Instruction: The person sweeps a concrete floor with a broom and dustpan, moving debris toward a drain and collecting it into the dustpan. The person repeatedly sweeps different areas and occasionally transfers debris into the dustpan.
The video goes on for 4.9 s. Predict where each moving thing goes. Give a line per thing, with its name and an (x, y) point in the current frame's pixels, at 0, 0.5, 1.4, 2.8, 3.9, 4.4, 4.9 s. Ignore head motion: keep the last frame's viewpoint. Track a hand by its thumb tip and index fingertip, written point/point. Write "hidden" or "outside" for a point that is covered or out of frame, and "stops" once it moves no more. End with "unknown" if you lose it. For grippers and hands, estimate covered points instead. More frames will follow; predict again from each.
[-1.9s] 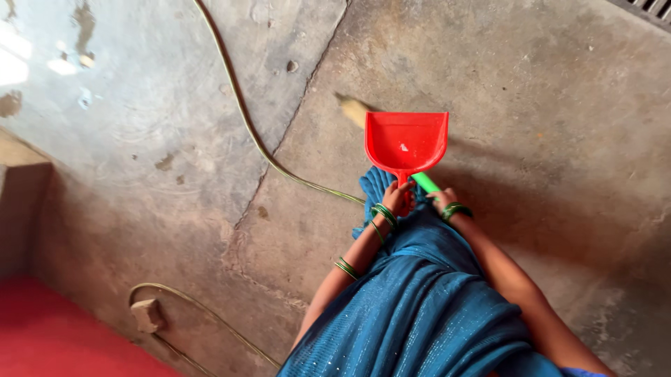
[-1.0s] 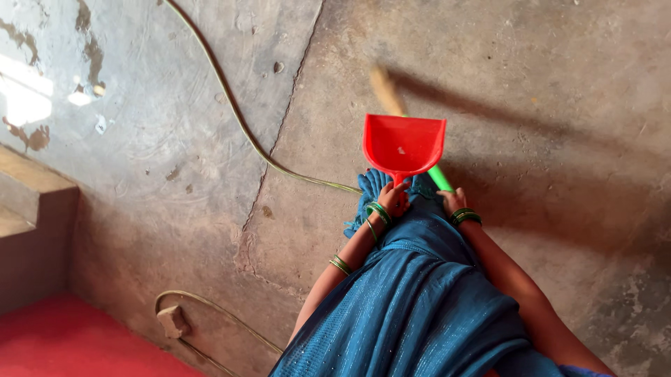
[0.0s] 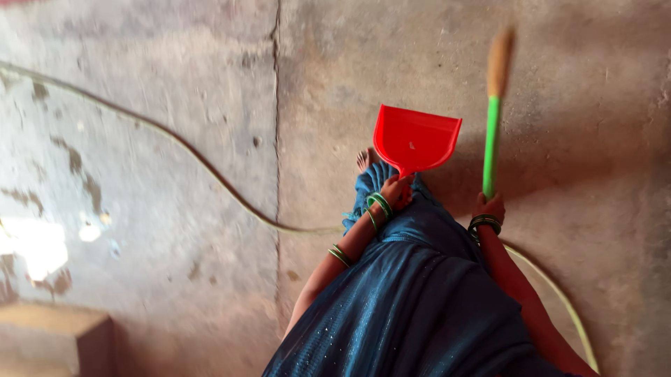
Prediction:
red plastic dustpan: (415, 141) (374, 120) (409, 113) (497, 73) (453, 79) (442, 100) (382, 112)
grass broom with green handle: (494, 113) (447, 112) (430, 153) (533, 36) (479, 44) (486, 91) (416, 81)
left hand: (413, 175)/(412, 180) (369, 153)/(368, 156) (394, 146)/(390, 150) (483, 105)/(477, 114) (450, 109)/(446, 119) (434, 130)/(429, 138) (378, 142)/(378, 148)
right hand: (480, 184)/(507, 182) (430, 152)/(438, 163) (417, 166)/(427, 172) (533, 113)/(547, 111) (508, 106)/(520, 95) (478, 149)/(487, 150) (422, 130)/(433, 127)

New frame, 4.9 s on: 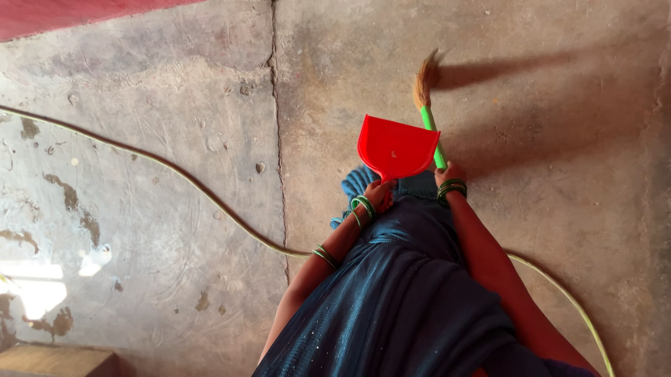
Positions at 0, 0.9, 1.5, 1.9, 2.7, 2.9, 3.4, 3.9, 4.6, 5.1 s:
red plastic dustpan: (396, 150) (403, 139) (435, 160) (440, 165) (519, 141) (516, 133) (572, 112) (628, 54) outside outside
grass broom with green handle: (427, 116) (418, 111) (498, 179) (465, 141) (599, 135) (556, 111) (547, 67) outside outside outside
left hand: (395, 179)/(393, 185) (398, 171)/(396, 177) (424, 191)/(418, 196) (430, 194)/(426, 199) (507, 175)/(497, 183) (511, 166)/(502, 174) (563, 145)/(551, 151) (613, 87)/(602, 96) (653, 17)/(638, 37) outside
right hand: (436, 164)/(447, 160) (432, 171)/(446, 163) (475, 212)/(480, 221) (451, 201)/(469, 194) (579, 182)/(583, 187) (546, 168)/(557, 173) (571, 162)/(578, 160) (655, 105)/(663, 106) (660, 49)/(665, 29) outside

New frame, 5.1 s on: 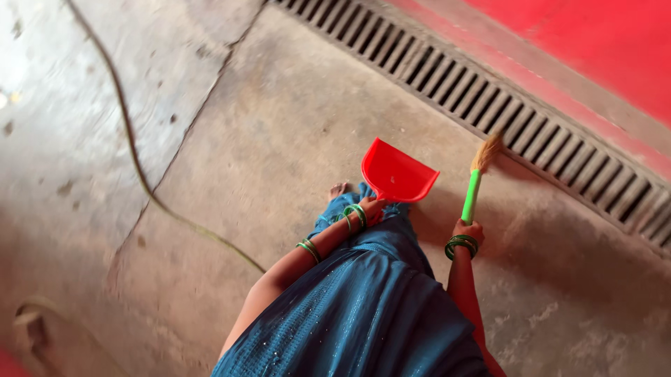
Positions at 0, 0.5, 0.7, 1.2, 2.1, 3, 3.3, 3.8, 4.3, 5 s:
red plastic dustpan: (396, 175) (404, 166) (415, 166) (411, 109) (402, 46) (394, 80) (383, 107) (389, 143) (389, 151) (392, 118)
grass broom with green handle: (474, 182) (399, 138) (391, 131) (429, 140) (409, 21) (395, 33) (362, 56) (372, 180) (374, 118) (361, 137)
left hand: (391, 198)/(387, 206) (403, 193)/(401, 199) (411, 192)/(408, 199) (410, 134)/(408, 143) (414, 73)/(414, 81) (418, 94)/(424, 102) (411, 117)/(415, 124) (417, 153)/(425, 158) (419, 158)/(426, 163) (412, 123)/(428, 120)
right hand: (460, 214)/(466, 221) (423, 200)/(433, 191) (431, 198)/(439, 187) (426, 150)/(440, 148) (466, 44)/(468, 36) (449, 31)/(446, 22) (432, 61)/(422, 50) (428, 147)/(424, 147) (429, 113)/(422, 114) (450, 102)/(437, 90)

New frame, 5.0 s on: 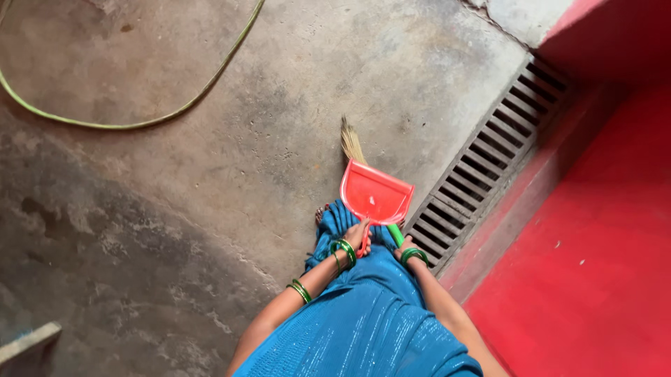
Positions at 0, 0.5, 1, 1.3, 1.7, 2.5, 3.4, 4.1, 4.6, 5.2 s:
red plastic dustpan: (374, 196) (373, 163) (384, 156) (387, 153) (383, 150) (381, 145) (379, 147) (379, 147) (372, 143) (369, 143)
grass broom with green handle: (363, 162) (444, 131) (482, 107) (468, 124) (467, 129) (417, 167) (414, 145) (414, 181) (425, 144) (438, 169)
left hand: (368, 216)/(371, 230) (369, 192)/(368, 195) (381, 176)/(380, 177) (376, 173)/(375, 169) (361, 171)/(362, 167) (369, 155)/(369, 156) (367, 161)/(365, 162) (370, 162)/(368, 165) (363, 159)/(362, 162) (357, 160)/(356, 163)
right hand: (394, 248)/(407, 235) (468, 206)/(480, 202) (473, 160)/(488, 161) (451, 176)/(464, 174) (452, 173)/(464, 169) (438, 220)/(448, 209) (412, 178)/(424, 170) (429, 218)/(434, 211) (436, 184)/(444, 175) (446, 213)/(454, 201)

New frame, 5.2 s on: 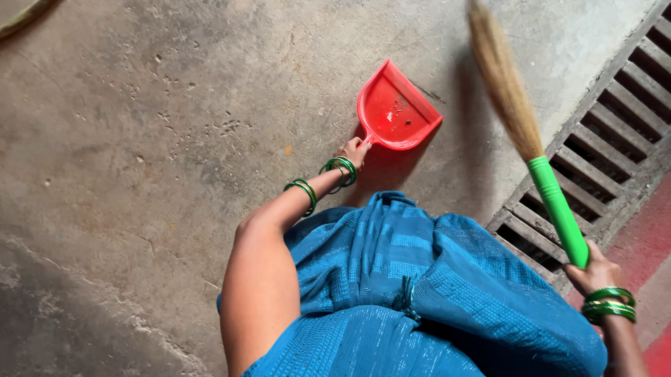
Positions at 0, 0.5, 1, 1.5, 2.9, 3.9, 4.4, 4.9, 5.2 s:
red plastic dustpan: (395, 110) (399, 113) (387, 118) (392, 112) (387, 54) (414, 38) (444, 10) outside outside
grass broom with green handle: (540, 168) (496, 179) (470, 155) (507, 138) (531, 42) (507, 35) (515, 48) (565, 152) (667, 190)
left hand: (369, 144)/(365, 151) (377, 144)/(373, 151) (370, 154)/(367, 162) (370, 149)/(367, 156) (372, 103)/(372, 109) (440, 123)/(433, 114) (473, 117)/(460, 106) (620, 168)/(587, 156) outside
right hand: (566, 264)/(581, 239) (544, 269)/(551, 235) (523, 229)/(531, 207) (528, 220)/(540, 199) (532, 151)/(521, 131) (526, 170)/(496, 147) (530, 233)/(494, 199) outside/(655, 323) outside

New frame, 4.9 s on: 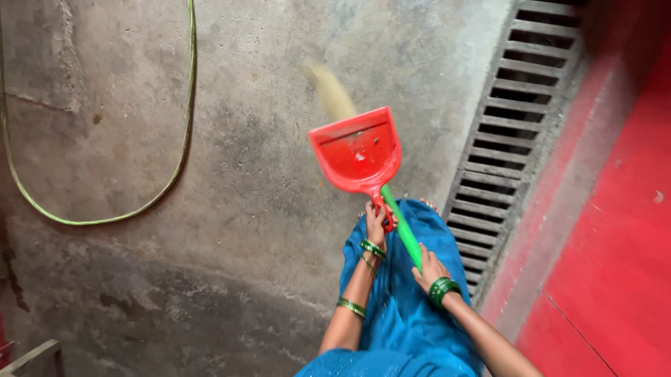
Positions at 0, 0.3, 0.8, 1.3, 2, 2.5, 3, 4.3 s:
red plastic dustpan: (359, 153) (433, 161) (581, 105) outside (469, 186) (365, 250) (308, 286) (247, 338)
grass broom with green handle: (386, 193) (395, 208) (504, 183) (618, 238) (447, 220) (417, 235) (390, 210) (266, 248)
left hand: (383, 205)/(381, 200) (438, 209)/(433, 203) (546, 170)/(538, 155) (606, 166)/(621, 140) (475, 232)/(461, 222) (379, 268)/(386, 271) (321, 294)/(333, 296) (250, 334)/(262, 330)
right hand: (414, 264)/(421, 239) (442, 289)/(434, 266) (504, 324)/(521, 295) (567, 364)/(604, 336) (495, 324)/(490, 284) (467, 286)/(451, 272) (411, 279)/(405, 266) (320, 299)/(318, 293)

